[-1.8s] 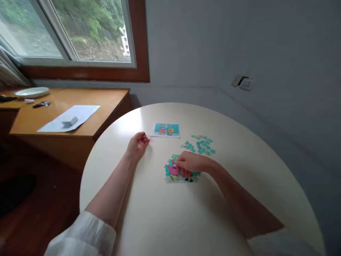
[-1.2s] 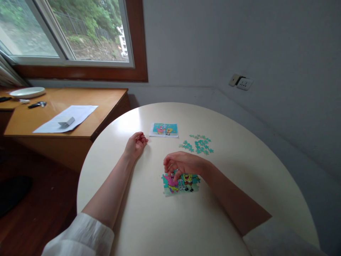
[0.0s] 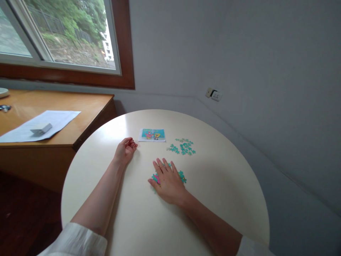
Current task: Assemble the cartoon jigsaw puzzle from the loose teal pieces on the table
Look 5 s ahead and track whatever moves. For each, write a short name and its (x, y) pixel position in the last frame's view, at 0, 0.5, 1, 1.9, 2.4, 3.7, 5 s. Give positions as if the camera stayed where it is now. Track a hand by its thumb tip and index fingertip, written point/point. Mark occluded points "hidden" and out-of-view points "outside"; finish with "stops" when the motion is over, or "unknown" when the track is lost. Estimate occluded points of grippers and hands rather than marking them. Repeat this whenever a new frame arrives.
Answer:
right hand: (149, 179)/(153, 162) (147, 176)/(153, 158) (162, 156)/(164, 144) (186, 154)/(181, 153) (182, 153)/(183, 157) (181, 154)/(180, 154) (182, 153)/(179, 154)

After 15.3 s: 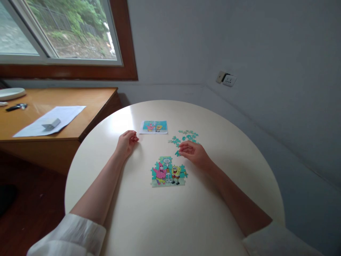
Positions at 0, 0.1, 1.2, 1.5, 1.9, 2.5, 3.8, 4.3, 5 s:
partly assembled cartoon jigsaw puzzle: (169, 173) (169, 173) (169, 173) (169, 173) (169, 173) (172, 169) (174, 166) stops
teal jigsaw piece: (178, 154) (177, 154) (164, 163) (162, 164) (160, 162) (152, 157) (157, 168) stops
left hand: (137, 132)/(135, 134) (138, 133)/(136, 135) (163, 169)/(167, 161) (163, 168)/(166, 163) (159, 165)/(160, 161) (152, 159)/(150, 158) (159, 173)/(153, 169) stops
right hand: (178, 153)/(179, 148) (177, 153)/(179, 148) (166, 164)/(166, 157) (165, 165)/(165, 158) (166, 161)/(165, 160) (168, 167)/(163, 159) (170, 165)/(165, 156) stops

